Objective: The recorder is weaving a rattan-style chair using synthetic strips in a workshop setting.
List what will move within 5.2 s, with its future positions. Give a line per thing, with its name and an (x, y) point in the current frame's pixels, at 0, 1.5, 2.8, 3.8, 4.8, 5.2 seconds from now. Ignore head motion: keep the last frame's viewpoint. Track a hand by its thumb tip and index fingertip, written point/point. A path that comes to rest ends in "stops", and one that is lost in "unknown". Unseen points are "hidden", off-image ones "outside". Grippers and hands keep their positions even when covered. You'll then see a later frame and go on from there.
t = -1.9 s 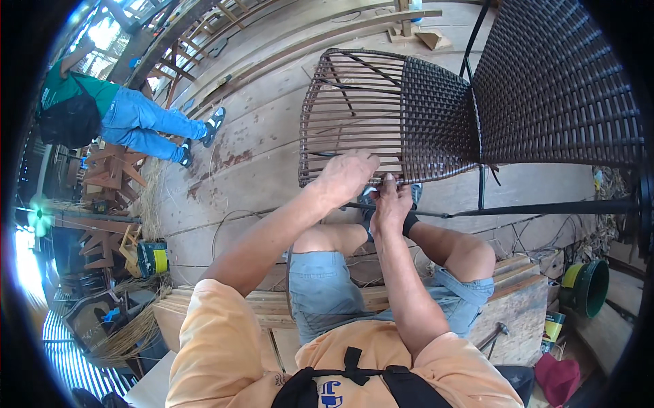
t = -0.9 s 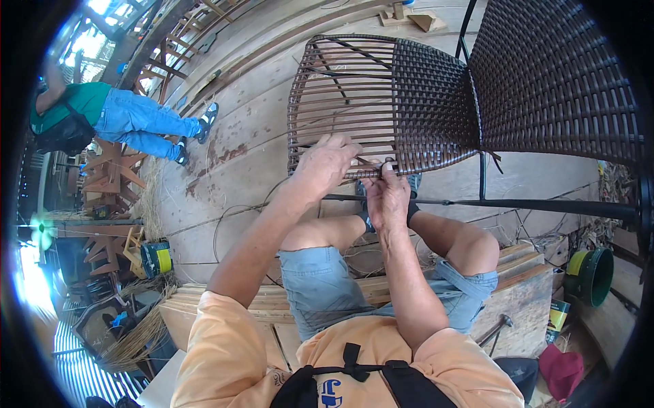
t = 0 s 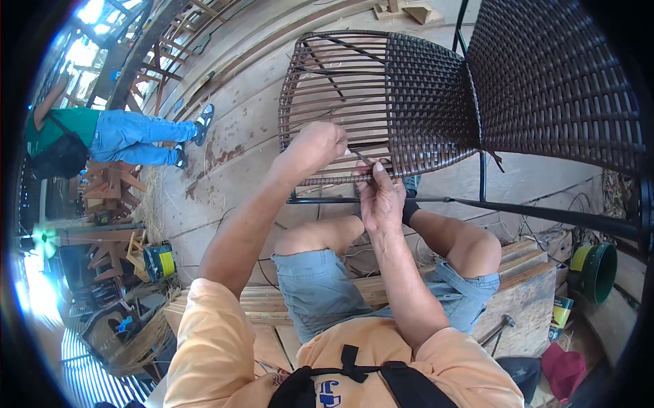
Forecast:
brown woven rattan-style chair with black metal frame: (469, 100) (463, 96) (468, 109) (461, 87) (521, 91) (476, 128)
long brown synthetic weaving strip: (360, 156) (375, 146) (400, 170) (290, 248) stops
left hand: (345, 149)/(342, 143) (340, 146)/(339, 133) (411, 64)/(387, 62) (327, 163)/(342, 166) (346, 63)/(363, 74) (304, 32)/(309, 40)
right hand: (379, 164)/(377, 159) (385, 160)/(382, 155) (395, 174)/(383, 182) unknown

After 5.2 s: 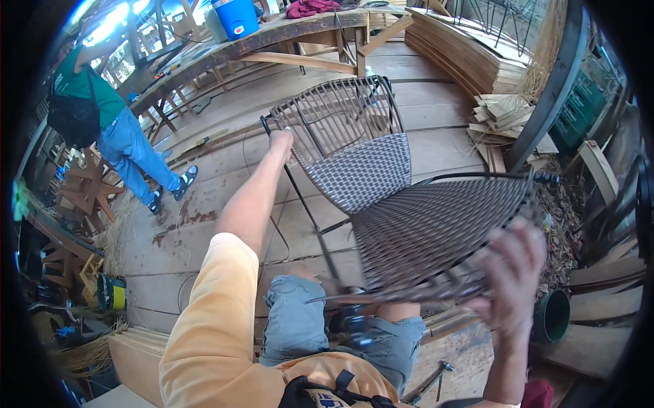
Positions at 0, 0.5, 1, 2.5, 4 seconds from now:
brown woven rattan-style chair with black metal frame: (386, 202) (357, 229) (344, 243) (326, 246) (316, 233)
long brown synthetic weaving strip: (279, 233) (279, 233) (279, 233) (279, 233) (278, 181)
left hand: (283, 127)/(285, 134) (282, 198)/(290, 197) (333, 303)/(335, 289) (224, 270)/(236, 272) (282, 185)/(289, 184)
right hand: (465, 306)/(483, 251) (424, 353)/(454, 329) (454, 351)/(485, 303) (394, 370)/(406, 373) (314, 203)/(333, 209)

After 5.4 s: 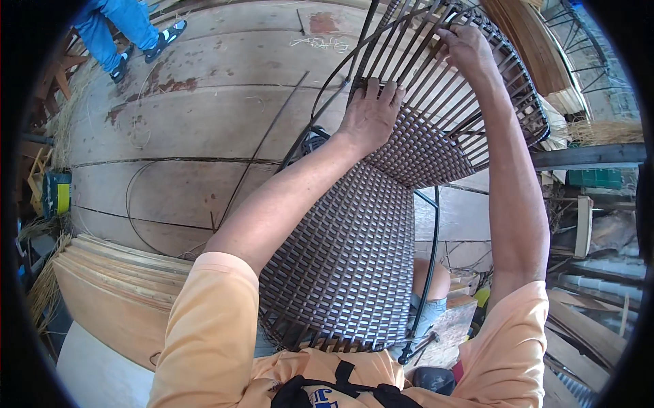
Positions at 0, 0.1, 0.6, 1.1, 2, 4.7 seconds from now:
long brown synthetic weaving strip: (373, 36) (373, 37) (383, 31) (442, 55) (412, 21) (383, 69)
left hand: (389, 112)/(400, 88) (392, 110)/(400, 85) (384, 110)/(399, 89) (393, 111)/(409, 94) (404, 115)/(413, 94) (342, 96)/(310, 70)
right hand: (438, 26)/(441, 37) (440, 24)/(442, 29) (433, 37)/(447, 34) (448, 91)/(448, 90) (456, 55)/(473, 47) (476, 125)/(470, 116)

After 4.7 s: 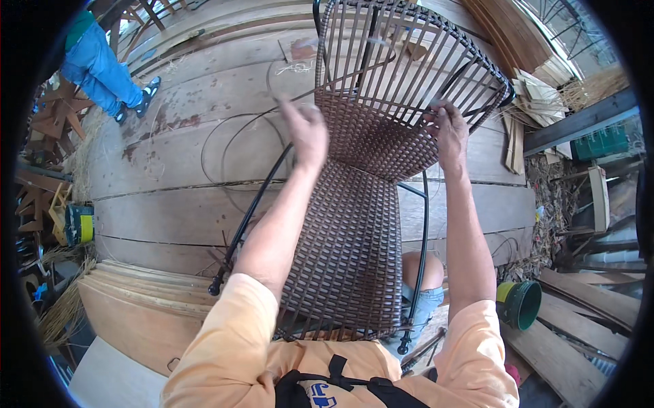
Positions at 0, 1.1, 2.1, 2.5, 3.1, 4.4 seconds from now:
brown woven rattan-style chair with black metal frame: (363, 173) (377, 180) (380, 182) (365, 153) (365, 164) (369, 170)
long brown synthetic weaving strip: (342, 80) (349, 78) (350, 107) (436, 88) (377, 105) (465, 206)
left hand: (311, 110)/(281, 94) (384, 126)/(391, 104) (408, 131)/(420, 111) (414, 138)/(426, 123) (424, 141)/(431, 119) (460, 175)/(449, 182)
right hand: (441, 109)/(435, 103) (427, 77)/(441, 64) (449, 82)/(451, 83) (455, 129)/(457, 120) (463, 85)/(468, 81) (471, 263)/(461, 263)

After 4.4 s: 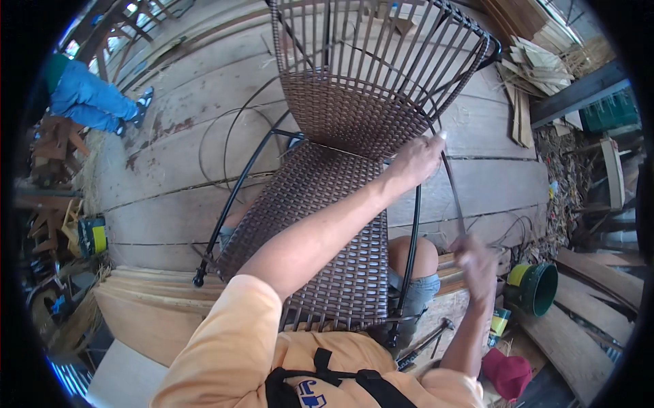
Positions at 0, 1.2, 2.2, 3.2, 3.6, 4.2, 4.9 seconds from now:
long brown synthetic weaving strip: (452, 184) (473, 164) (477, 151) (436, 149) (438, 123) (463, 141) (463, 141)
left hand: (444, 148)/(434, 158) (484, 316)/(481, 315) (310, 115)/(315, 120) (287, 70)/(291, 72) (282, 71)/(286, 76) (313, 90)/(326, 77) (340, 93)/(353, 81)
right hand: (460, 250)/(452, 250) (508, 226)/(504, 231) (575, 294)/(579, 293) (441, 114)/(441, 117) (434, 118)/(440, 115) (407, 109)/(405, 86) (400, 119)/(393, 94)

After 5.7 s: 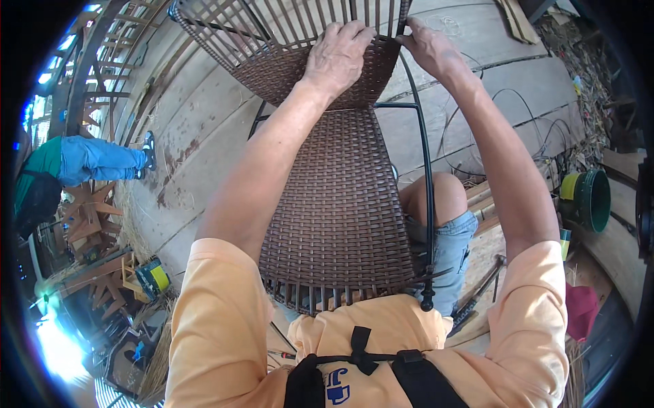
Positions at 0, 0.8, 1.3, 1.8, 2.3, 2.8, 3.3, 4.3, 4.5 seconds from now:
brown woven rattan-style chair with black metal frame: (345, 112) (325, 116) (330, 114) (283, 86) (234, 44) (251, 31) (253, 23) (246, 32) (224, 41)
long brown synthetic weaving strip: (472, 61) (476, 63) (363, 91) stops
left hand: (356, 49)/(373, 31) (449, 235)/(451, 219) (430, 296)/(428, 290) (325, 336)/(320, 331) (40, 184)/(51, 171) unknown
right hand: (400, 34)/(409, 29) (479, 93)/(482, 82) (418, 112)/(413, 115) (367, 101)/(365, 107) (264, 106)/(249, 110) (256, 99)/(241, 119) (472, 82)/(468, 79) (486, 78)/(462, 77) (480, 66)/(443, 75)

